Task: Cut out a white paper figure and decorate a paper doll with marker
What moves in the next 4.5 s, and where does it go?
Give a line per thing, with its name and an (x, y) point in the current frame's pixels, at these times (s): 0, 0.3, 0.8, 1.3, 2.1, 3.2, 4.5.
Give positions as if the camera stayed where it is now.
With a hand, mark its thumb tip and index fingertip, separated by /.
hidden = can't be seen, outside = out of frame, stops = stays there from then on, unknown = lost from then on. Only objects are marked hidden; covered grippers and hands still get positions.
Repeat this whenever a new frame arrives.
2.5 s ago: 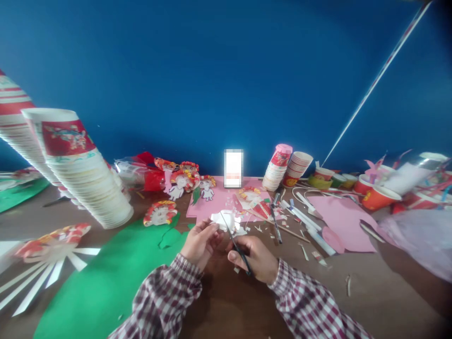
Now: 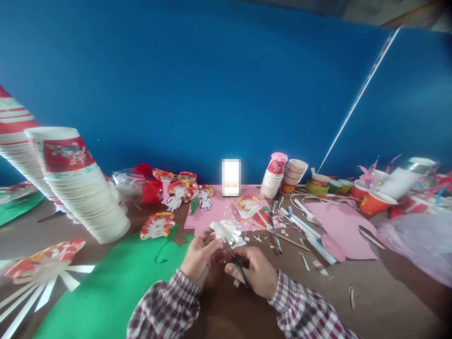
left hand: (225, 237)/(217, 230) (225, 238)/(217, 231) (224, 239)/(217, 232) (221, 236)/(215, 230) (215, 231)/(212, 234) stops

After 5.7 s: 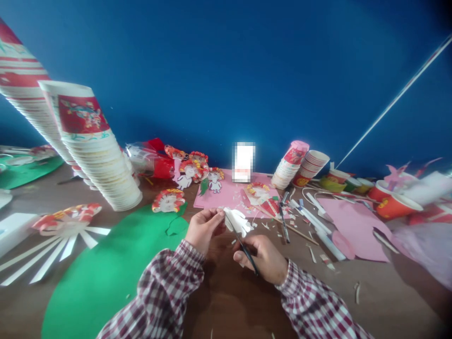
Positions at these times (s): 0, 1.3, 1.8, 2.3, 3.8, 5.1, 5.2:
left hand: (227, 211)/(223, 214) (237, 222)/(227, 213) (236, 223)/(226, 214) (237, 224)/(227, 214) stops

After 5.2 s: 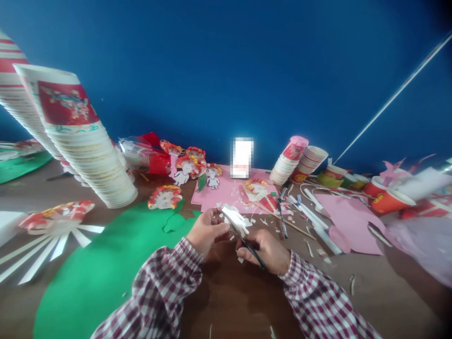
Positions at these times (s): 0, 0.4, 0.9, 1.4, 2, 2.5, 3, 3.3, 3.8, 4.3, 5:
left hand: (235, 224)/(228, 212) (234, 217)/(225, 207) (237, 219)/(227, 208) (238, 220)/(230, 208) (236, 220)/(230, 209) (237, 221)/(231, 210) (237, 221)/(230, 210) (238, 223)/(230, 212) (237, 222)/(231, 212) (235, 224)/(235, 217) (236, 220)/(228, 206)

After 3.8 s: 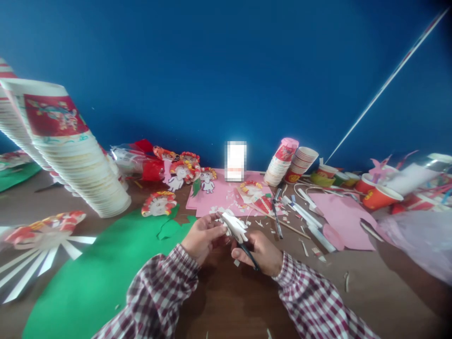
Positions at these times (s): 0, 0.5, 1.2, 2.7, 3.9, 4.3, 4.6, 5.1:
white paper figure cutout: (233, 224) (232, 223) (235, 222) (235, 220) (237, 220) (236, 220) (237, 221) (208, 200)
left hand: (231, 226)/(226, 215) (229, 228)/(229, 220) (230, 223)/(222, 210) (231, 221)/(222, 211) (231, 224)/(226, 216) (231, 224)/(226, 216) (231, 224)/(225, 213) (204, 205)/(198, 201)
right hand: (233, 257)/(233, 255) (232, 257)/(236, 256) (235, 257)/(234, 254) (230, 256)/(233, 254) (232, 251)/(227, 247) (231, 249)/(226, 245) (231, 255)/(236, 258) (237, 271)/(239, 240)

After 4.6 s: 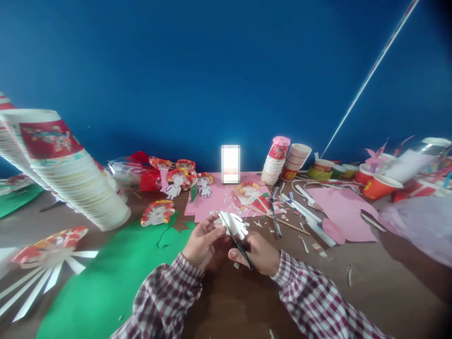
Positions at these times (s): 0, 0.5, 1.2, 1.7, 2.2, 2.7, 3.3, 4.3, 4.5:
white paper figure cutout: (232, 224) (203, 206) (205, 210) (206, 213) (207, 214) (209, 214) (214, 216) (235, 225) (235, 224)
black-handled scissors: (237, 244) (238, 248) (230, 252) (228, 261) (228, 260) (227, 260) (223, 258) (229, 262) (229, 262)
left hand: (226, 227)/(221, 217) (199, 211)/(192, 208) (200, 211)/(195, 212) (199, 210)/(194, 213) (200, 210)/(196, 214) (202, 211)/(197, 214) (206, 212)/(202, 216) (229, 227)/(226, 229) (230, 228)/(227, 228)
right hand: (227, 258)/(234, 260) (236, 273)/(237, 242) (234, 272)/(243, 252) (244, 275)/(239, 258) (243, 271)/(238, 257) (242, 272)/(237, 258) (235, 264)/(226, 257) (234, 236)/(228, 228) (235, 233)/(231, 230)

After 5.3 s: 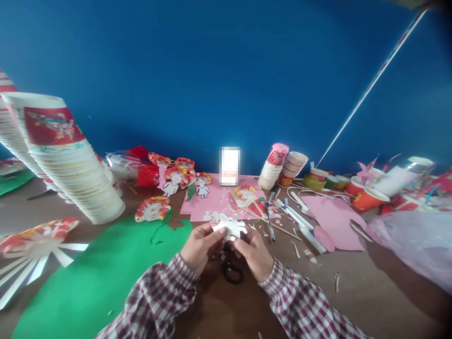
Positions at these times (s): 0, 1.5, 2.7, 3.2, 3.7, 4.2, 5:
white paper figure cutout: (230, 228) (215, 214) (201, 217) (214, 219) (215, 219) (215, 217) (214, 212)
black-handled scissors: (223, 262) (220, 255) (228, 253) (221, 252) (224, 255) (223, 247) (228, 244)
left hand: (226, 228)/(225, 232) (209, 216)/(207, 215) (196, 209)/(193, 204) (204, 212)/(199, 207) (207, 215)/(202, 210) stops
right hand: (231, 237)/(225, 231) (222, 263)/(225, 253) (228, 259)/(219, 244) (220, 263)/(215, 250) (221, 264)/(214, 249) (221, 257)/(215, 245) (223, 255)/(220, 246)

